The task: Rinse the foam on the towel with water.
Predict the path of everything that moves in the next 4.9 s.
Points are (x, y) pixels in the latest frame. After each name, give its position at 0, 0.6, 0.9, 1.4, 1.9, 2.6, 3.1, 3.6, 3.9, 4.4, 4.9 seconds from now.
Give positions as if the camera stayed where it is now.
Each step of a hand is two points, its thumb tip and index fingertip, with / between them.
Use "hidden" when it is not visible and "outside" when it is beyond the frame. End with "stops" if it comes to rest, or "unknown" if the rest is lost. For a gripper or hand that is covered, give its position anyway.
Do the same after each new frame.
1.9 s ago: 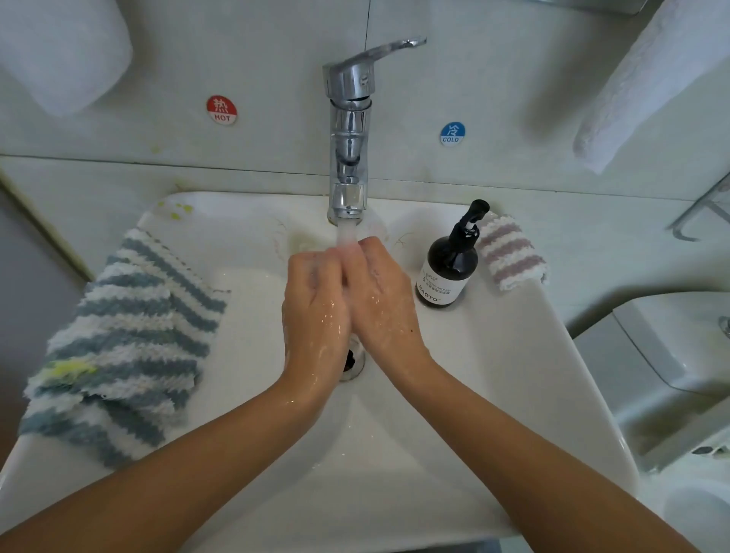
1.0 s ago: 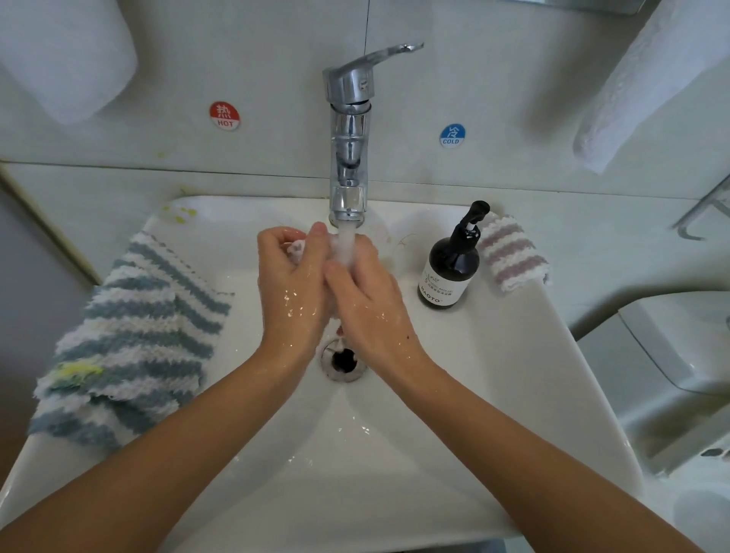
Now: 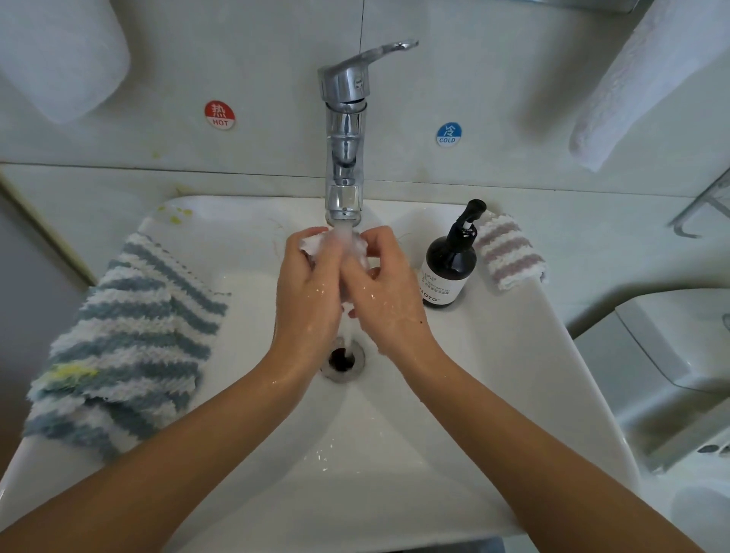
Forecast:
pink and white striped towel: (339, 260) (342, 269) (337, 271) (342, 278) (350, 280) (338, 268) (353, 285) (345, 277) (341, 261) (347, 297) (351, 302)
left hand: (333, 225)/(339, 228) (306, 225)/(334, 264) (318, 235)/(326, 237) (303, 224)/(354, 247) (334, 231)/(352, 252) (312, 230)/(326, 246) (333, 235)/(344, 267) (323, 250)/(340, 274) (349, 233)/(340, 227) (333, 258)/(342, 296) (326, 246)/(333, 286)
right hand: (332, 241)/(341, 243) (324, 243)/(332, 277) (337, 250)/(338, 258) (349, 237)/(339, 244) (345, 234)/(341, 265) (338, 222)/(337, 243) (359, 230)/(364, 278) (345, 244)/(346, 281) (362, 228)/(349, 250) (345, 263)/(337, 288) (383, 201)/(398, 170)

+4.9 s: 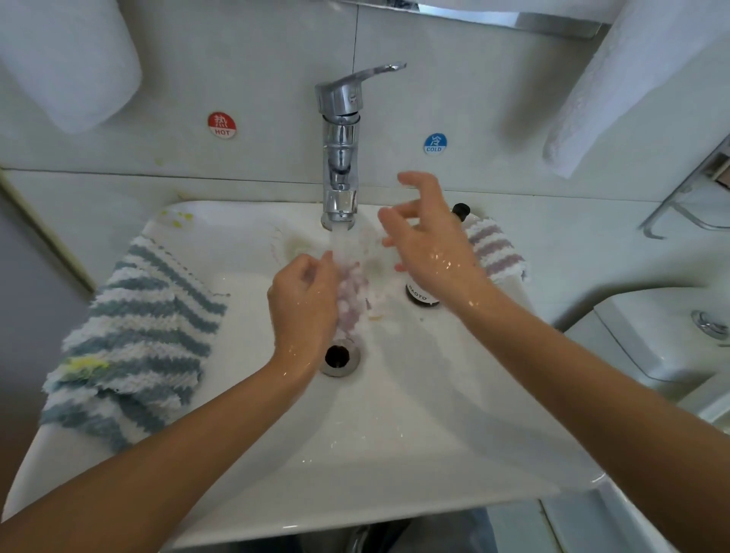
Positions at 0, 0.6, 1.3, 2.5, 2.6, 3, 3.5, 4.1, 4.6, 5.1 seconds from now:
pink and white striped towel: (347, 299) (352, 300) (342, 278) (346, 274) (354, 280) (358, 289) (346, 269) (354, 281) (361, 294) (360, 297)
chrome faucet lever: (367, 74) (373, 92) stops
left hand: (324, 247)/(330, 284) (331, 250)/(335, 284) (319, 241)/(328, 280) (347, 242)/(352, 276) (351, 239)/(370, 277) (344, 249)/(364, 292) (318, 239)/(334, 246) (348, 241)/(353, 266) (347, 249)/(367, 290) (344, 253)/(369, 291)
right hand: (376, 204)/(389, 176) (372, 136)/(394, 82) (327, 252)/(331, 272) (358, 241)/(349, 267) (364, 238)/(353, 278) (365, 247)/(366, 288) (335, 266)/(335, 240) (361, 237)/(348, 274) (365, 253)/(367, 291) (363, 258)/(362, 296)

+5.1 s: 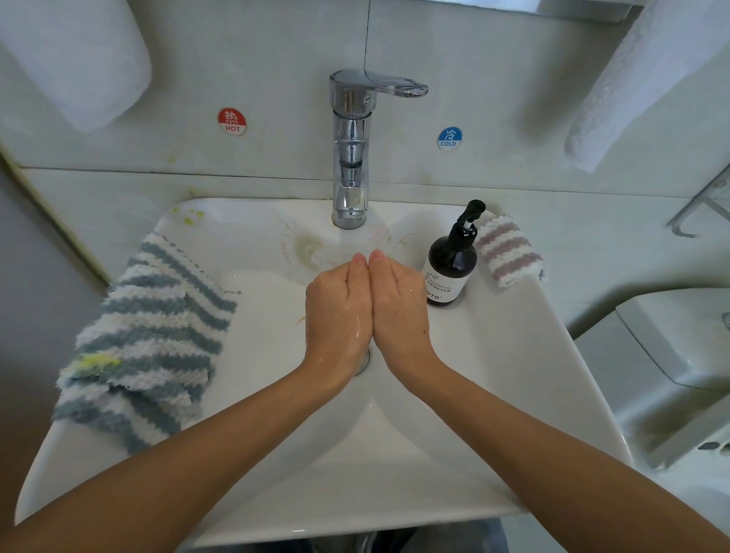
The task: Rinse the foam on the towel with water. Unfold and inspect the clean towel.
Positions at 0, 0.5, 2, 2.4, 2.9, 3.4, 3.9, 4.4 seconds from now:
pink and white striped towel: (370, 296) (372, 294) (349, 304) (355, 312) (362, 296) (362, 304) (367, 281) (366, 295)
left hand: (354, 251)/(379, 291) (372, 250)/(366, 280) (303, 261)/(305, 275) (300, 263)/(297, 274) (293, 241)/(272, 200) (264, 269)/(282, 254) (261, 238)/(267, 226) (274, 265)/(278, 254)
right hand: (374, 257)/(372, 295) (388, 238)/(385, 280) (411, 308)/(415, 289) (416, 289)/(424, 274) (450, 247)/(454, 216) (454, 270)/(444, 253) (469, 252)/(464, 234) (455, 276)/(463, 276)

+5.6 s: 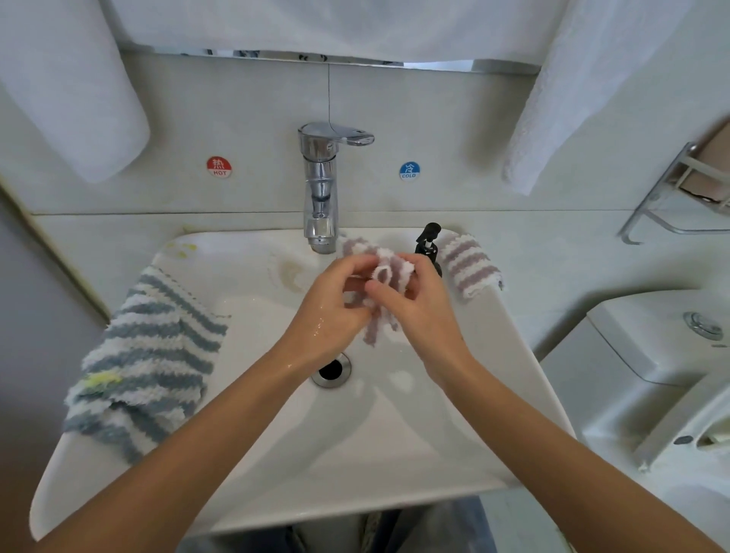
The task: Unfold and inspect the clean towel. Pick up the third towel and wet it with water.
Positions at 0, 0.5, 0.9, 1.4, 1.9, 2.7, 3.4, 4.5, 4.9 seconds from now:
pink and white striped towel: (380, 283) (466, 305) (521, 273) (505, 275) (495, 275) (466, 269) stops
green and white striped towel: (143, 367) (143, 367) (143, 367) (143, 367) (143, 367) (143, 367) (138, 366) (338, 299) (327, 321)
left hand: (372, 305)/(385, 261) (418, 295)/(426, 290) (491, 298)/(493, 250) (476, 296)/(475, 264) (485, 307)/(469, 263) (338, 342)/(339, 301) (72, 364)/(86, 361) (327, 277)/(336, 270) (320, 294)/(316, 295)
right hand: (367, 284)/(381, 265) (485, 264)/(471, 273) (532, 227)/(532, 227) (505, 252)/(508, 251) (482, 298)/(485, 252) (353, 353)/(339, 324) (278, 391)/(263, 365) (325, 295)/(342, 259) (353, 291)/(339, 290)

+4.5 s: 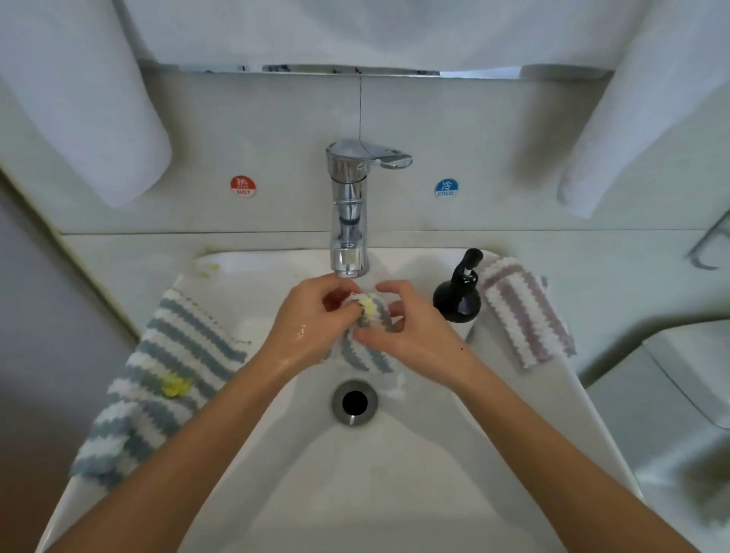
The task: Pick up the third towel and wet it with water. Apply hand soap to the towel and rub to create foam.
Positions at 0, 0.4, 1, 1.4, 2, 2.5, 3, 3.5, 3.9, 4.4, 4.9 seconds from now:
green and white striped towel: (365, 331) (356, 354) (367, 358) (357, 355) (347, 361) (343, 365) (355, 369) (435, 324) (442, 329) (430, 357) (356, 353)
left hand: (354, 308)/(365, 302) (346, 327)/(341, 329) (372, 356)/(383, 310) (371, 342)/(366, 325) (359, 347)/(354, 335) (355, 352)/(350, 340) (360, 353)/(362, 338) (446, 298)/(440, 284) (456, 293)/(450, 286) (442, 345)/(447, 329) (341, 346)/(366, 333)
right hand: (351, 329)/(371, 287) (382, 323)/(366, 322) (375, 314)/(360, 306) (396, 230)/(423, 177) (380, 141)/(388, 150) (375, 130)/(382, 137) (388, 204)/(384, 156) (444, 302)/(456, 244) (446, 295)/(454, 251) (463, 293)/(467, 244) (382, 313)/(370, 283)

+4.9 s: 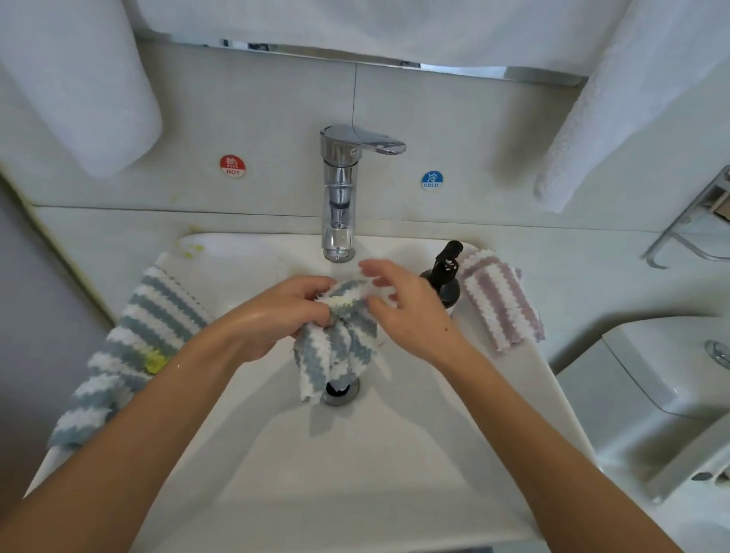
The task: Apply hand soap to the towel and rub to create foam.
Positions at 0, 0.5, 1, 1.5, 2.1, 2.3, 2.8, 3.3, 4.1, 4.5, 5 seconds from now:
green and white striped towel: (338, 339) (335, 338) (348, 332) (347, 326) (359, 330) (369, 349) (365, 345) (359, 342) (349, 340) (357, 343) (377, 344)
left hand: (327, 326)/(352, 313) (302, 320)/(329, 304) (300, 315)/(307, 321) (334, 295)/(339, 304) (343, 266)/(351, 300) (357, 277)/(373, 310) (348, 276)/(360, 312) (343, 277)/(353, 309) (333, 271)/(330, 298) (341, 263)/(342, 295) (356, 287)/(364, 328)
right hand: (368, 295)/(357, 266) (370, 329)/(381, 333) (388, 306)/(382, 311) (373, 290)/(390, 297) (364, 285)/(369, 300) (370, 275)/(371, 298) (361, 280)/(372, 297) (358, 288)/(360, 307) (347, 293)/(354, 313) (348, 293)/(352, 312) (363, 289)/(364, 302)

